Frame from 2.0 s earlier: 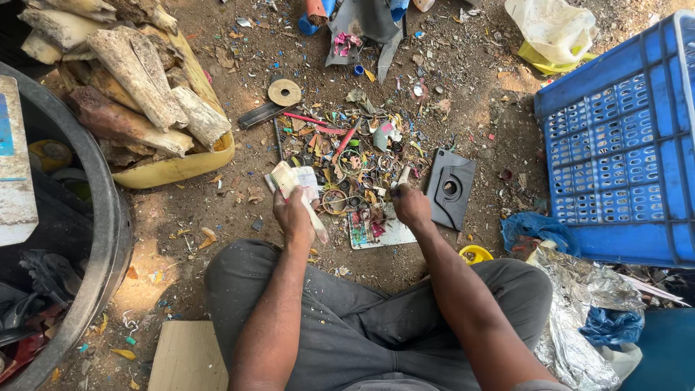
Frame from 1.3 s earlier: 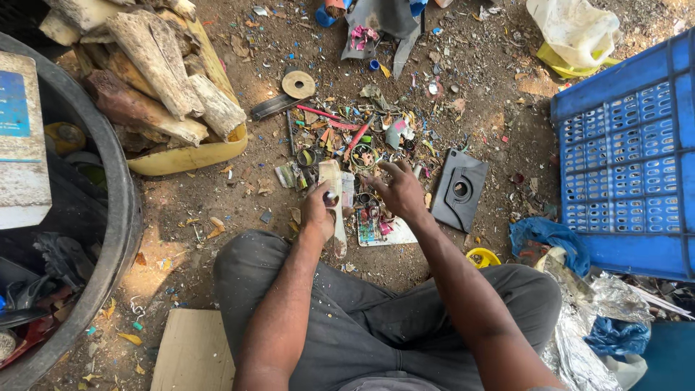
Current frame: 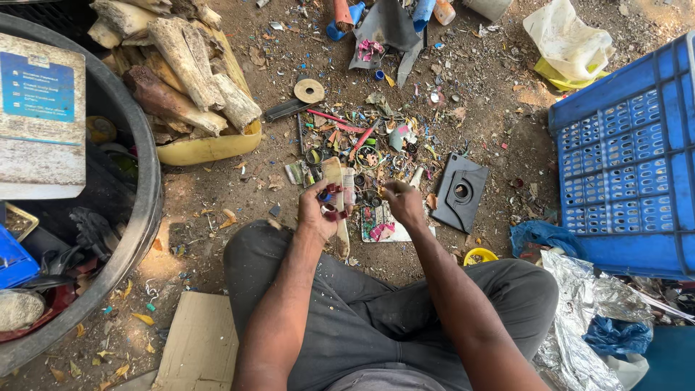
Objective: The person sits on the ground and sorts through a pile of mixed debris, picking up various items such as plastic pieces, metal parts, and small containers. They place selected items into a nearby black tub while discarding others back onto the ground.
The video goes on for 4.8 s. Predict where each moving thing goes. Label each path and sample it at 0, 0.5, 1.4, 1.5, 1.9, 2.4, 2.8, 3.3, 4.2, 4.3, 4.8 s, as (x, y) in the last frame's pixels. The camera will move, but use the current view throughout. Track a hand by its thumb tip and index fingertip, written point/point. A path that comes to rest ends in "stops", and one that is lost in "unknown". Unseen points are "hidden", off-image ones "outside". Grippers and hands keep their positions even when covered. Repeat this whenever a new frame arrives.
cream plastic handle: (337, 200) (137, 268) hidden hidden hidden hidden hidden hidden hidden hidden hidden
dark red bead bracelet: (331, 202) (147, 297) hidden hidden hidden hidden hidden hidden hidden hidden hidden
left hand: (325, 180)/(337, 182) (138, 278)/(130, 266) (317, 193)/(316, 196) (341, 193)/(338, 196) (316, 173)/(314, 173) (370, 176)/(367, 173) (313, 152)/(307, 147) (363, 178)/(361, 168) (350, 180)/(345, 184) (323, 168)/(322, 171) (303, 193)/(306, 189)
right hand: (380, 191)/(384, 184) (368, 199)/(369, 188) (374, 188)/(373, 185) (365, 185)/(367, 184) (377, 194)/(375, 197) (396, 181)/(388, 185) (425, 187)/(421, 187) (678, 310)/(651, 270) (526, 218)/(516, 213) (429, 209)/(426, 202) (374, 164)/(376, 163)

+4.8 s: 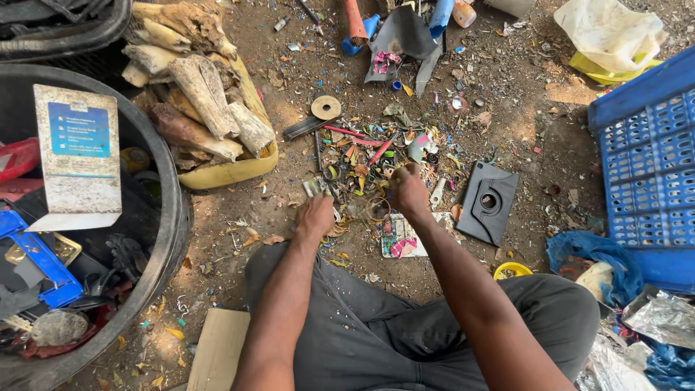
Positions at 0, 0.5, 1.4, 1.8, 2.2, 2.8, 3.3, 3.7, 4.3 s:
thin red plastic stick: (343, 130) (343, 130) (343, 130) (343, 130) (343, 130) (343, 130) (343, 130) (347, 135) (328, 155)
bunch of thin bangles: (371, 209) (371, 213) (47, 198) (35, 266) (23, 337) stops
left hand: (324, 208)/(327, 205) (323, 194)/(320, 183) (110, 223)/(68, 221) (295, 193)/(286, 180) (344, 179)/(336, 171) (323, 161)/(315, 162) (345, 170)/(339, 173) (335, 150)/(328, 151) (335, 147)/(340, 155)
right hand: (392, 178)/(395, 177) (391, 206)/(394, 202) (364, 202)/(364, 196) (335, 182)/(329, 173) (394, 215)/(392, 209) (341, 206)/(340, 188) (366, 166)/(363, 164) (359, 121)/(366, 129) (368, 144)/(367, 141)

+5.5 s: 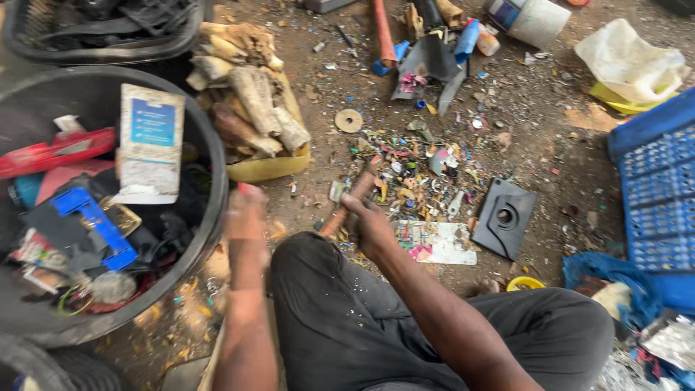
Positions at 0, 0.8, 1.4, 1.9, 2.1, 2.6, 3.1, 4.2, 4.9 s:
tan disc with center hole: (349, 121) (349, 121) (346, 110) (344, 189) (347, 188) (344, 188) (336, 184) (332, 191) hidden
copper-brown frame piece: (351, 199) (108, 178) stops
left hand: (250, 192)/(261, 198) (341, 178)/(342, 180) (344, 179)/(336, 177) (338, 181)/(335, 177) (341, 181)/(337, 176) (338, 182)/(335, 178) (328, 177)/(327, 173) (322, 186)/(317, 182) (399, 213)/(402, 207)
right hand: (345, 199)/(346, 203) (394, 197)/(397, 186) (348, 125)/(353, 127) (355, 110)/(343, 101) (369, 127)/(364, 123) (361, 151)/(357, 150) (367, 154)/(372, 149) (377, 189)/(366, 175) (407, 228)/(407, 223)

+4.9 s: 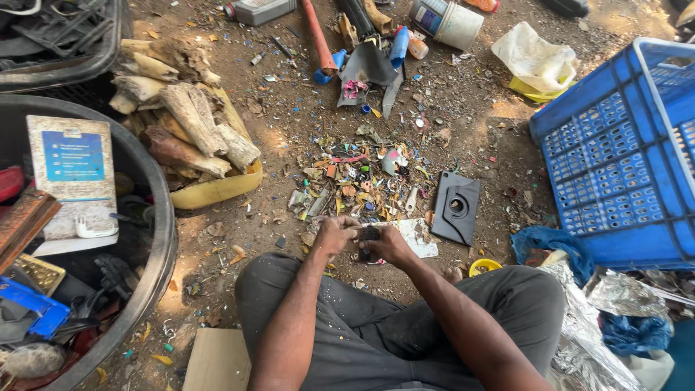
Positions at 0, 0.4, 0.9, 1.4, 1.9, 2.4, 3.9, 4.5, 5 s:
black perforated plastic piece: hidden hidden (372, 199) (38, 244) stops
long gray plastic strip: hidden hidden hidden (387, 189) (363, 223) (39, 20) hidden hidden hidden
small black plastic piece: (369, 236) (651, 188) hidden hidden hidden hidden hidden hidden hidden
left hand: (354, 230)/(357, 223) (312, 216)/(307, 211) (319, 215)/(316, 216) (344, 224)/(339, 219) (355, 217)/(351, 214) (105, 71)/(111, 74) (337, 210)/(326, 199) (311, 218)/(301, 210) (346, 220)/(346, 219)
right hand: (365, 244)/(364, 238) (621, 191)/(616, 181) (375, 216)/(375, 194) (376, 217)/(378, 215) (379, 244)/(382, 232) (380, 226)/(376, 220) (388, 215)/(389, 207) (355, 220)/(356, 213) (373, 214)/(375, 211)

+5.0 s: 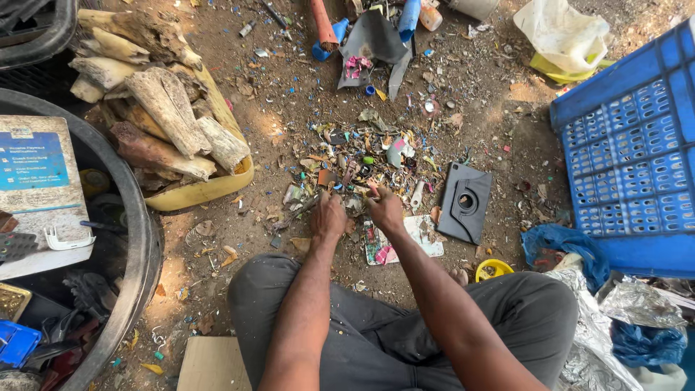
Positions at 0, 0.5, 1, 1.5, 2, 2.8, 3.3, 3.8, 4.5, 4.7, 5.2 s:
small gray-white plastic tube: hidden hidden hidden hidden (358, 203) (347, 207) (339, 204) (332, 199) (310, 192) stops
left hand: (337, 204)/(337, 202) (338, 210)/(341, 202) (350, 198)/(347, 195) (353, 195)/(361, 205) (351, 191)/(357, 199) (352, 194)/(355, 196) (337, 186)/(342, 191) (326, 183)/(331, 183) (296, 179)/(305, 180) (293, 178)/(302, 178) (297, 175)/(307, 175)
right hand: (365, 200)/(368, 196) (351, 194)/(355, 191) (480, 209)/(482, 213) (397, 197)/(402, 192) (393, 186)/(395, 189) (403, 170)/(407, 170) (379, 185)/(381, 188) (366, 162)/(365, 161) (340, 163)/(336, 160) (327, 156)/(322, 157) (342, 149)/(347, 152)

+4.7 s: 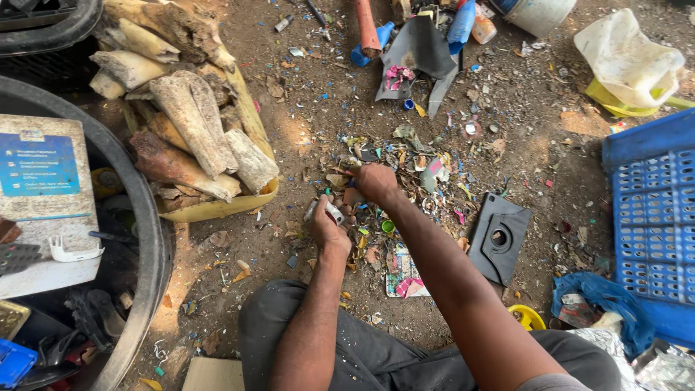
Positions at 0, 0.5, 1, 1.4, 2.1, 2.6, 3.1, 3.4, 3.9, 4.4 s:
green bottle cap: (388, 226) (388, 226) (388, 226) (388, 226) (388, 226) (386, 228) (294, 272) outside outside hidden
small gray-white plastic tube: (335, 213) (338, 211) (340, 211) (337, 209) (334, 211) (339, 209) (295, 248) outside hidden hidden
left hand: (321, 196)/(330, 195) (327, 194)/(337, 194) (334, 194)/(337, 194) (328, 195)/(332, 194) (322, 195)/(329, 195) (329, 195)/(340, 194) (290, 232)/(295, 229) outside outside (353, 239)/(350, 235)
right hand: (358, 175)/(352, 173) (377, 171)/(381, 173) (371, 173)/(377, 176) (359, 173)/(367, 175) (371, 165)/(380, 155) (374, 235)/(383, 220) (399, 254)/(409, 231) (383, 236)/(394, 217) (398, 235)/(400, 226) (425, 256)/(421, 249)

